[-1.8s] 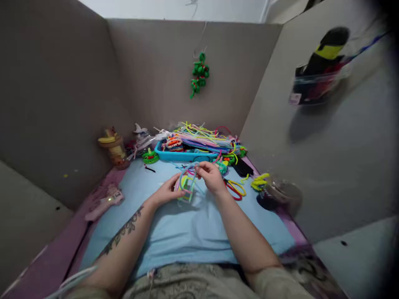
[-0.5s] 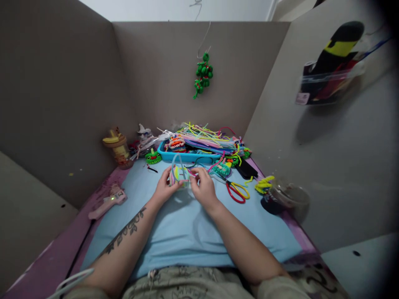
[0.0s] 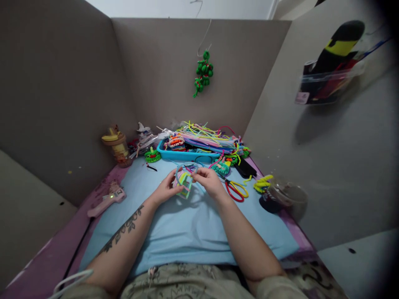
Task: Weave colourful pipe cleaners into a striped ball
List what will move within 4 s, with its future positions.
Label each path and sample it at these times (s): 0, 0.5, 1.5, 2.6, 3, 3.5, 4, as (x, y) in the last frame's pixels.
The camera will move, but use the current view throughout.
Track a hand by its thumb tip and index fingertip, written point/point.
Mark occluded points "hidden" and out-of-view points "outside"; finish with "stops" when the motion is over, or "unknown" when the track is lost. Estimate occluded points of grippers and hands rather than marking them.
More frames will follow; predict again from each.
striped pipe cleaner ball: (184, 184) (178, 178) (178, 178) (182, 180) (181, 176) (183, 177) (185, 184)
light blue pipe cleaner: (190, 170) (194, 181) (190, 178) (184, 192) (198, 198) (215, 189) (215, 194)
left hand: (184, 187)/(183, 168) (179, 180)/(176, 170) (175, 177)/(172, 180) (178, 183)/(180, 183) (180, 184)/(182, 184) (176, 179)/(176, 169) (180, 188)/(184, 186)
right hand: (192, 174)/(194, 180) (181, 183)/(182, 183) (183, 175)/(180, 177) (188, 178)/(185, 176) (196, 173)/(189, 170) (203, 166)/(206, 166) (201, 169)/(202, 168)

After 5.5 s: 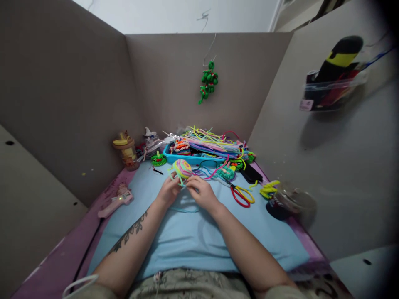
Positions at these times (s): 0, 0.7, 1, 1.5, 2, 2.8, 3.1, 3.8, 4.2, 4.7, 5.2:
striped pipe cleaner ball: (181, 171) (182, 175) (183, 174) (189, 171) (186, 181) (186, 186) (185, 185) (181, 182) (187, 186) (182, 181) (187, 184)
light blue pipe cleaner: (184, 208) (186, 211) (187, 209) (192, 197) (192, 193) (193, 195) (199, 181) (203, 184) (206, 188) (202, 183) (200, 181)
left hand: (181, 178)/(184, 171) (179, 174)/(180, 172) (180, 175)/(181, 172) (179, 176)/(178, 173) (190, 187)/(187, 172) (192, 191)/(192, 177) (188, 185)/(187, 174) (184, 181)/(181, 171) (189, 189)/(190, 176) (184, 182)/(182, 171) (189, 189)/(189, 174)
right hand: (188, 187)/(184, 188) (191, 182)/(189, 183) (189, 180)/(190, 181) (196, 175)/(197, 181) (191, 181)/(191, 183) (192, 184)/(192, 183) (201, 175)/(197, 172) (211, 175)/(210, 178) (216, 166)/(213, 167) (211, 170)/(210, 170) (201, 174)/(200, 177)

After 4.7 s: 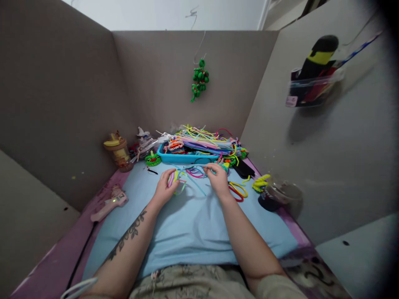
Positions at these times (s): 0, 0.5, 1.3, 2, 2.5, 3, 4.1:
striped pipe cleaner ball: (177, 180) (181, 183) (181, 179) (181, 179) (173, 176) (168, 175) (173, 173)
light blue pipe cleaner: (196, 181) (194, 179) (187, 176) (177, 165) (176, 167) (170, 205) (182, 196)
left hand: (178, 181)/(176, 170) (184, 188)/(183, 173) (182, 183)/(179, 171) (181, 180)/(179, 171) (172, 174)/(169, 168) (166, 172)/(164, 167) (175, 178)/(167, 167)
right hand: (205, 168)/(204, 168) (194, 172)/(194, 175) (185, 185)/(185, 168) (184, 185)/(185, 165) (176, 201)/(168, 203) (177, 264)/(167, 270) (183, 180)/(178, 176)

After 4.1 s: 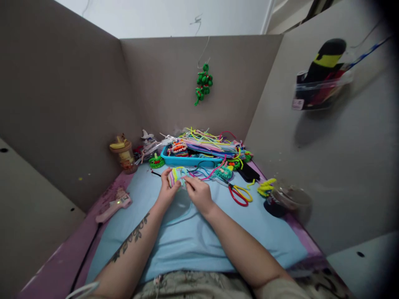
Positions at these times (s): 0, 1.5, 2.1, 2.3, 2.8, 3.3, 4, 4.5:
striped pipe cleaner ball: (177, 176) (180, 178) (180, 179) (180, 179) (180, 182) (184, 186) stops
light blue pipe cleaner: (186, 199) (176, 216) (177, 215) (188, 219) (197, 215) (219, 206) (186, 166) (180, 162)
left hand: (179, 180)/(171, 170) (181, 181)/(175, 172) (182, 184)/(175, 172) (183, 185)/(176, 172) (187, 188)/(180, 173) (192, 197)/(185, 173) stops
right hand: (187, 183)/(182, 179) (185, 186)/(179, 180) (187, 182)/(183, 178) (188, 181)/(183, 179) (188, 183)/(186, 182) (188, 185)/(187, 187) (189, 184)/(189, 186) (189, 182)/(189, 181)

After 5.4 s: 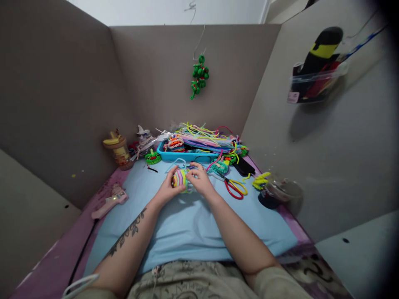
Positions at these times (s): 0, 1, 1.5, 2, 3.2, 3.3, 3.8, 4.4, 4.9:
striped pipe cleaner ball: (181, 179) (177, 175) (186, 186) (186, 184) (183, 179) (181, 177) (179, 178) (179, 178) (172, 175)
light blue pipe cleaner: (179, 161) (172, 158) (196, 174) (202, 176) (194, 182) (190, 181) (184, 167) (183, 169) (175, 191)
left hand: (185, 186)/(178, 166) (184, 184)/(173, 165) (189, 197)/(188, 174) (189, 194)/(186, 172) (187, 190)/(182, 169) (185, 187)/(179, 167) (185, 185)/(178, 167) (185, 183)/(179, 169) (176, 175)/(167, 167)
right hand: (187, 175)/(187, 178) (188, 174)/(184, 176) (200, 170)/(193, 168) (200, 166)/(197, 166) (190, 178)/(189, 168) (190, 182)/(188, 167) (188, 182)/(181, 176) (187, 175)/(184, 174) (180, 193)/(177, 199)

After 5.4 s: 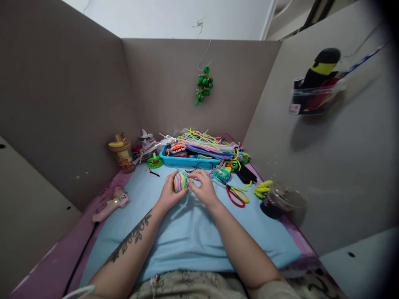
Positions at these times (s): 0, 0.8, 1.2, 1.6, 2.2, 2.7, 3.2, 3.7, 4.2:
light blue pipe cleaner: (190, 200) (193, 204) (199, 202) (196, 167) (188, 173) (172, 176) (166, 179) (176, 177) (185, 164)
left hand: (187, 189)/(179, 172) (190, 195)/(183, 173) (192, 198)/(187, 176) (191, 196)/(184, 174) (192, 198)/(187, 176) (191, 200)/(184, 174) (187, 190)/(179, 171) (190, 196)/(184, 176) (191, 199)/(188, 177)
right hand: (188, 181)/(187, 177) (189, 182)/(188, 181) (191, 184)/(191, 186) (191, 182)/(189, 183) (191, 180)/(191, 181) (188, 183)/(189, 186) (187, 184)/(186, 186) (186, 186)/(186, 187) (193, 177)/(193, 181)

